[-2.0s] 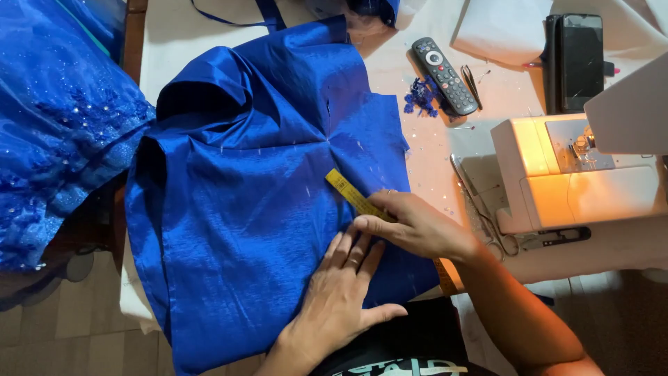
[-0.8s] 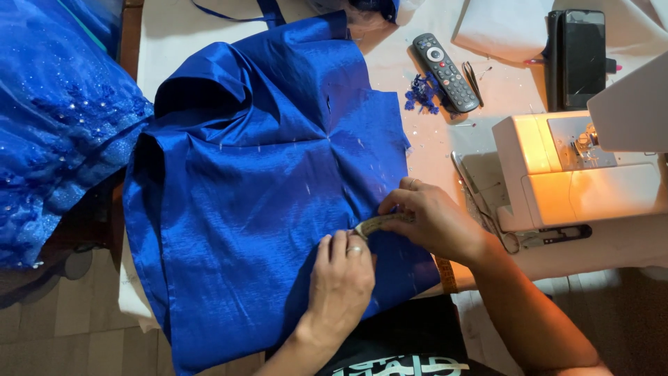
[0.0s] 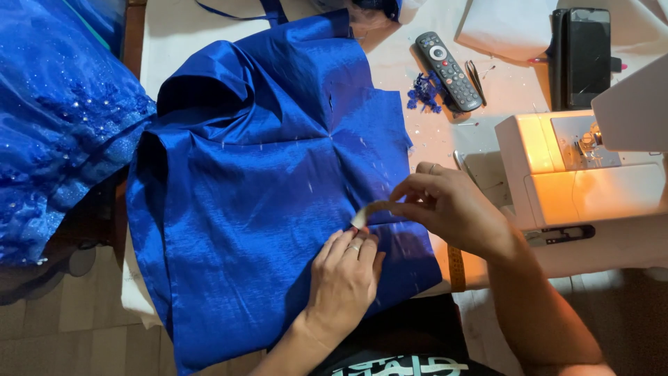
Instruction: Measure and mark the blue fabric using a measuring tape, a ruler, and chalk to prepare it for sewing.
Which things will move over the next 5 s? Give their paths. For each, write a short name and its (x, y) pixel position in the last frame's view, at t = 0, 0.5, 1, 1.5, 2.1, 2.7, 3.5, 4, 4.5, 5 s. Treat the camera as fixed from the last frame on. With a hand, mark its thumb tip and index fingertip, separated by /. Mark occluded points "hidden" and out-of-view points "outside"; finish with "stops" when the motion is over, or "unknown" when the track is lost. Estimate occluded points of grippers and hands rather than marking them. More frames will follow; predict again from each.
yellow measuring tape: (378, 207) (370, 222) (406, 212) (403, 205) (340, 230) (336, 225) (351, 216) (352, 214) (349, 210) (379, 203)
left hand: (382, 252)/(376, 238) (357, 255)/(350, 231) (364, 256)/(350, 228) (372, 262)/(357, 228) (371, 274)/(354, 242) (369, 269)/(346, 233) (382, 266)/(353, 225) (381, 263)/(348, 221) (376, 258)/(342, 217) (373, 251)/(346, 217)
right hand: (392, 209)/(392, 199) (364, 230)/(366, 211) (403, 219)/(437, 230) (385, 215)/(396, 212) (346, 218)/(351, 222) (340, 223)/(354, 222) (357, 210)/(363, 203) (358, 208)/(364, 200) (355, 205)/(362, 199) (402, 206)/(423, 217)

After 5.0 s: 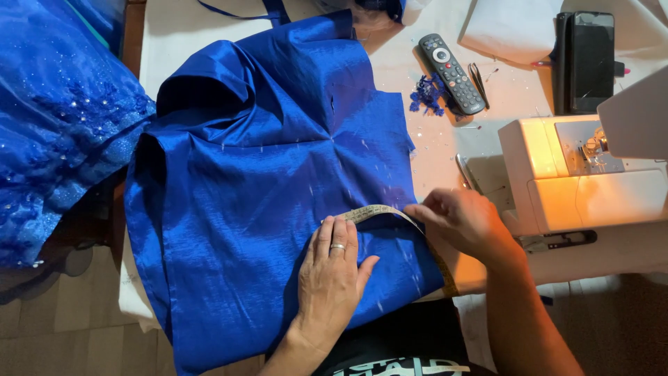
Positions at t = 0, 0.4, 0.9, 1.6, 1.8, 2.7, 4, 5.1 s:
yellow measuring tape: (384, 209) (387, 213) (387, 213) (381, 215) (352, 220) (410, 235) (388, 214) (371, 202)
left hand: (378, 257)/(351, 222) (379, 257)/(351, 221) (382, 258)/(356, 219) (387, 257)/(348, 219) (388, 254)/(345, 218) (383, 241)/(359, 222) (389, 244)/(356, 217) (359, 245)/(357, 220)
right hand: (408, 212)/(428, 223) (414, 211)/(430, 225) (411, 214)/(430, 227) (382, 198)/(368, 198) (325, 213)/(323, 209) (310, 231)/(324, 229) (370, 162)/(355, 133) (373, 208)/(382, 202)

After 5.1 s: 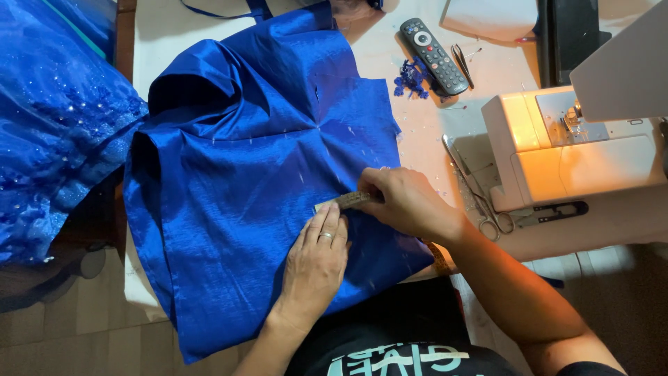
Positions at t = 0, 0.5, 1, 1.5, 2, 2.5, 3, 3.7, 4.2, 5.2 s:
blue satin fabric piece: (271, 182) (271, 182) (271, 182) (271, 182) (271, 176) (271, 176) (270, 177) (258, 175) stops
yellow measuring tape: (356, 197) (335, 253) (350, 236) (386, 225) (386, 225) (386, 225) (385, 225) (362, 225) (372, 226) (421, 254)
left hand: (346, 241)/(343, 216) (344, 262)/(336, 255) (371, 287)/(357, 259) (386, 295)/(364, 246) (392, 301)/(367, 241) (393, 303)/(368, 240) (391, 302)/(367, 239) (362, 261)/(368, 243) (362, 265)/(367, 241) (363, 268)/(371, 235)
right hand: (359, 203)/(368, 197) (351, 245)/(357, 245) (360, 229)/(372, 231) (392, 204)/(419, 189) (395, 201)/(422, 212) (397, 201)/(422, 211) (397, 202)/(421, 211) (348, 209)/(338, 210) (335, 202)/(321, 209) (309, 244)/(318, 240)

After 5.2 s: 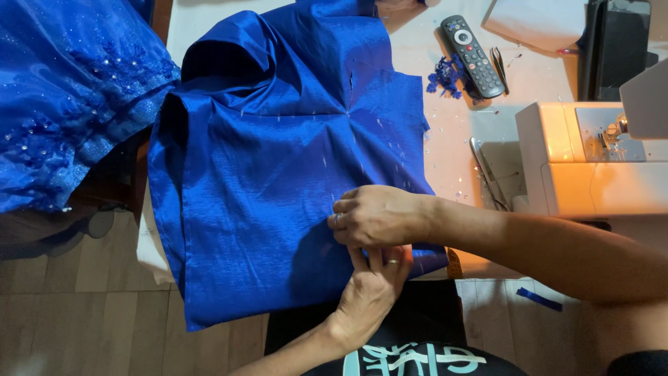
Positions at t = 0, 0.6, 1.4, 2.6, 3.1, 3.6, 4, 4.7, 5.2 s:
blue satin fabric piece: (293, 162) (293, 162) (293, 162) (303, 162) (305, 168) (303, 140) (309, 141) (310, 150) (305, 151)
yellow measuring tape: (453, 263) (457, 265) (413, 223) (462, 226) (464, 212) (480, 139) (460, 158) (448, 234) (375, 220)
left hand: (389, 269)/(403, 237) (392, 267)/(405, 239) (403, 264)/(408, 236) (230, 214)/(184, 197) (230, 228)/(217, 237) (169, 139)/(156, 145) (191, 164)/(154, 154) (207, 242)/(176, 220) (374, 264)/(372, 248)
right hand: (341, 239)/(351, 236) (345, 244)/(358, 240) (421, 188)/(411, 201) (432, 219)/(455, 225) (443, 224)/(465, 234) (439, 137)/(470, 153) (448, 173)/(472, 179) (446, 275)/(440, 231) (390, 208)/(396, 206)

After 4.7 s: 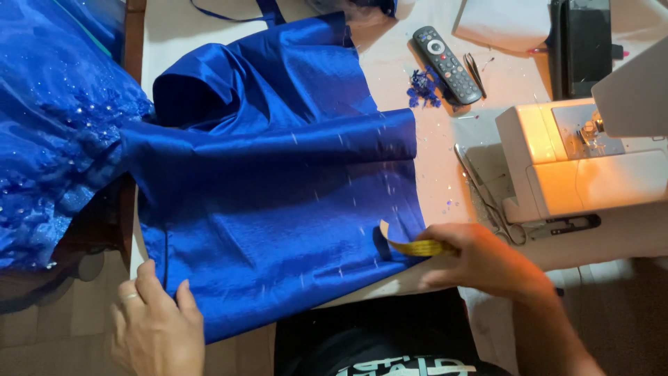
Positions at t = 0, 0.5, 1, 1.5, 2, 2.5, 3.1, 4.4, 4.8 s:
yellow measuring tape: (423, 248) (348, 243) (351, 230) (351, 226) (350, 218) (347, 220) (348, 220) (351, 218) (385, 216)
left hand: (183, 284)/(147, 266) (352, 287)/(348, 271) (341, 277)/(317, 261) (340, 276)/(322, 239) (340, 276)/(316, 250) (386, 279)/(357, 237) (397, 283)/(366, 234) (399, 282)/(368, 230) (408, 288)/(376, 228)
right hand: (424, 289)/(415, 244) (361, 230)/(368, 226) (364, 223)/(371, 215) (368, 225)/(370, 224) (367, 221)/(382, 232) (355, 217)/(389, 219) (360, 217)/(387, 224) (360, 220)/(391, 214) (377, 181)/(361, 194)

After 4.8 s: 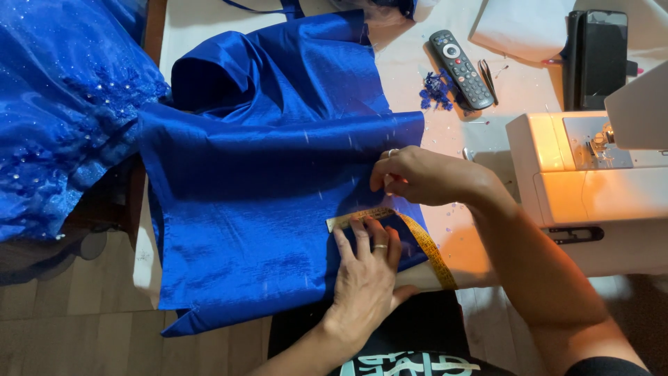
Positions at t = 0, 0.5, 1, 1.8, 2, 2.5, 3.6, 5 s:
yellow measuring tape: (399, 216) (399, 217) (425, 249) (428, 255) (429, 254) (427, 248) (368, 210) (370, 241)
left hand: (417, 289)/(389, 227) (417, 287)/(389, 227) (414, 289)/(385, 228) (413, 287)/(387, 232) (414, 286)/(388, 231) (415, 287)/(390, 227) (376, 261)/(352, 189) (398, 300)/(392, 270)
right hand: (394, 180)/(377, 192) (384, 196)/(381, 193) (330, 221)/(324, 219) (325, 232)/(334, 229) (326, 232)/(337, 229) (320, 222)/(333, 220) (381, 208)/(391, 203) (384, 231)/(397, 238)

